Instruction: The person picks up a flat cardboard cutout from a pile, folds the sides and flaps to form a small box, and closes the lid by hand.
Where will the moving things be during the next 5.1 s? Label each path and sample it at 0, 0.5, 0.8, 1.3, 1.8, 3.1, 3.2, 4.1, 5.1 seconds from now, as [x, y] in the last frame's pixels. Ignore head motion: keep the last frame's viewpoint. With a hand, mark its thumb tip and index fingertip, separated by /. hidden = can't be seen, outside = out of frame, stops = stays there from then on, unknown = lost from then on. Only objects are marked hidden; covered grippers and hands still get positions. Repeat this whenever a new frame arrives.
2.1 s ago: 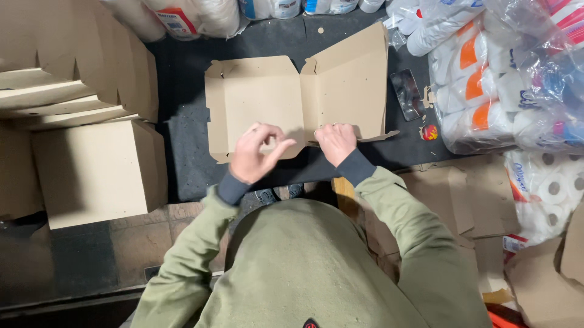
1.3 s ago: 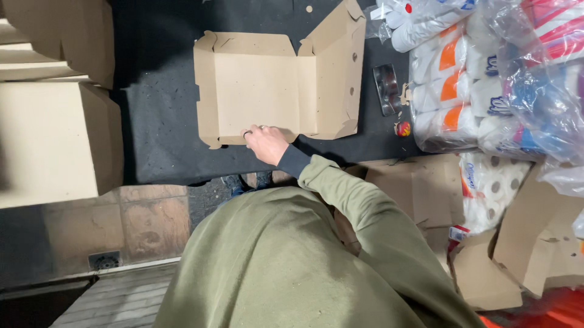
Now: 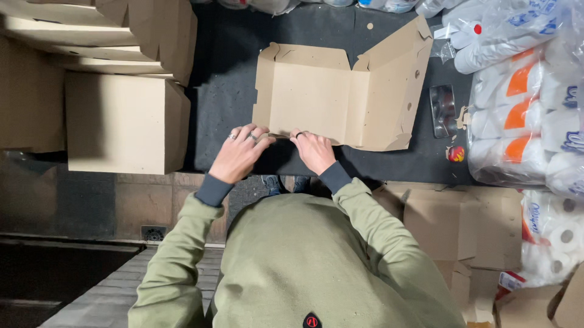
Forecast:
brown cardboard box: [339, 98] [342, 97] [344, 97] [350, 109] [360, 93] [344, 98] [343, 98] [339, 97] [354, 80]
left hand: [261, 152]/[270, 146] [270, 138]/[268, 135] [278, 139]/[278, 130] [275, 112]/[282, 112] [339, 147]/[337, 140] [303, 124]/[302, 120] [302, 124]/[298, 122] [312, 133]/[312, 131] [304, 157]/[312, 155]
right hand: [291, 140]/[296, 140] [296, 138]/[300, 142] [300, 140]/[300, 143] [345, 171]/[337, 169] [355, 182]/[366, 166] [383, 173]/[387, 171] [385, 171]/[388, 166] [327, 141]/[326, 136] [365, 127]/[359, 116]

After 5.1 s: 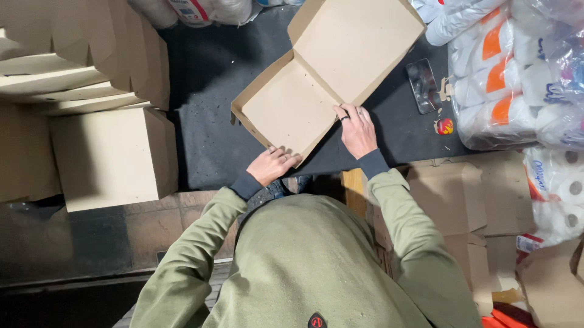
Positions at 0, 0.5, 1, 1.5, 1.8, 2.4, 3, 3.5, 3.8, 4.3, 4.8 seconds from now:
brown cardboard box: [324, 75] [324, 71] [325, 71] [326, 70] [326, 70] [328, 73] [320, 118] [318, 119] [318, 118] [293, 119] [157, 156]
left hand: [290, 159]/[297, 156] [326, 151]/[329, 145] [253, 134]/[262, 133] [263, 130]/[264, 128] [266, 131]/[264, 128] [277, 150]/[282, 151] [264, 124]/[275, 134] [284, 138]/[272, 143] [283, 141]/[270, 140] [251, 162]/[241, 147] [102, 241]/[73, 242]
right hand: [345, 119]/[336, 109] [338, 162]/[340, 146] [323, 156]/[323, 141] [318, 157]/[323, 156] [324, 158]/[326, 150] [359, 87]/[377, 68] [365, 134]/[361, 136] [343, 145]/[355, 146] [340, 143]/[352, 148] [310, 159]/[314, 144] [216, 197]/[207, 159]

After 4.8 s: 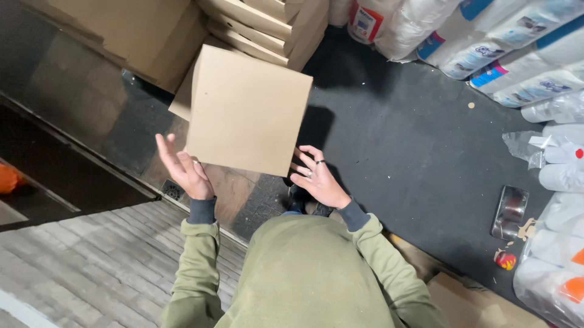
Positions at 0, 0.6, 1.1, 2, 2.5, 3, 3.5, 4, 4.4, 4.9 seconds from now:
brown cardboard box: [248, 111] [219, 85] stops
brown cardboard box: [461, 305] [461, 305] [461, 305] outside outside [547, 315] [431, 153] [429, 152] [434, 157] [436, 155]
left hand: [191, 153]/[169, 137] [199, 135]/[164, 123] [274, 154]/[254, 151] [370, 218]/[368, 214] [372, 219]/[373, 217] [375, 218]/[373, 214] [351, 217]/[350, 209] [392, 183]/[394, 184] [391, 181]/[396, 179] [375, 194]/[386, 175]
right hand: [294, 181]/[306, 145] [310, 197]/[307, 177] [357, 216]/[355, 203] [430, 318]/[429, 320] outside [442, 313]/[435, 319] [378, 197]/[373, 174] [424, 209]/[432, 199] [417, 201]/[424, 191] [417, 201]/[417, 204]

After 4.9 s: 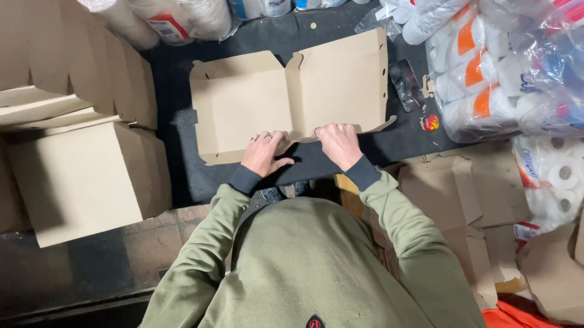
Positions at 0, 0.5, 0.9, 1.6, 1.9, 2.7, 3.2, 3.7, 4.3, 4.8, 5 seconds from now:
brown cardboard box: [294, 98] [298, 100] [297, 97] [296, 98] [306, 103] [317, 87] [318, 86] [319, 93] [310, 96] [304, 95] [301, 95]
left hand: [287, 161]/[282, 141] [229, 162]/[233, 157] [231, 156]/[232, 153] [236, 149]/[231, 148] [230, 137]/[243, 134] [327, 143]/[322, 136] [320, 151]/[325, 134] [277, 132]/[280, 128] [283, 133]/[280, 136] [280, 142]/[282, 135] [262, 154]/[270, 140]
right hand: [321, 140]/[324, 142] [292, 152]/[291, 148] [268, 147]/[274, 150] [284, 155]/[281, 159] [337, 158]/[333, 159] [353, 171]/[356, 167] [355, 160]/[357, 155] [334, 154]/[337, 146] [310, 142]/[313, 141] [295, 136]/[295, 130] [299, 134]/[295, 128]

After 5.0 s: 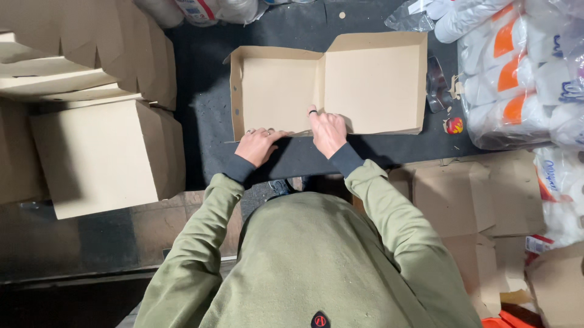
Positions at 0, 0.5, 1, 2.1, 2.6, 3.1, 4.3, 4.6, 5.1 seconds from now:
brown cardboard box: [324, 89] [314, 78] [321, 75] [326, 75] [326, 75] [329, 81] [317, 125] [318, 125] [273, 143]
left hand: [278, 146]/[287, 133] [271, 159]/[278, 152] [316, 158]/[317, 154] [257, 130]/[259, 130] [262, 132]/[260, 129] [270, 149]/[271, 149] [280, 143]/[273, 143] [285, 147]/[274, 142] [221, 198]/[198, 175]
right hand: [317, 128]/[314, 122] [328, 119]/[322, 114] [325, 170]/[331, 165] [321, 164]/[321, 167] [320, 162]/[320, 165] [341, 116]/[350, 101] [347, 153]/[355, 146] [340, 157]/[351, 149] [292, 172]/[293, 147]

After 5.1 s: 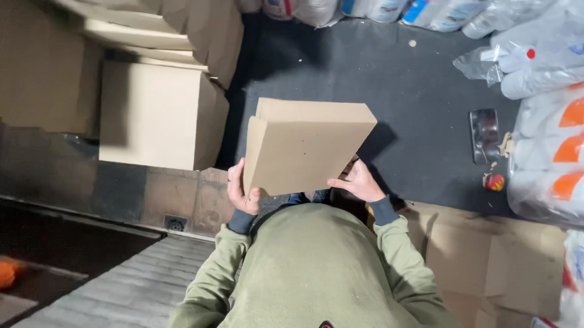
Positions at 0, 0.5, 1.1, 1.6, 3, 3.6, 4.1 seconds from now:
brown cardboard box: [306, 146] [158, 112] stops
brown cardboard box: [465, 287] [465, 287] [465, 287] [465, 287] outside outside outside
left hand: [254, 185]/[237, 158] [153, 194]/[85, 198] [215, 144]/[163, 164] [334, 190]/[349, 176] [358, 204]/[363, 194] [389, 253]/[415, 254] [402, 246]/[419, 248]
right hand: [326, 180]/[334, 157] [251, 193]/[240, 183] [337, 180]/[333, 170] [470, 184]/[478, 182] outside outside outside

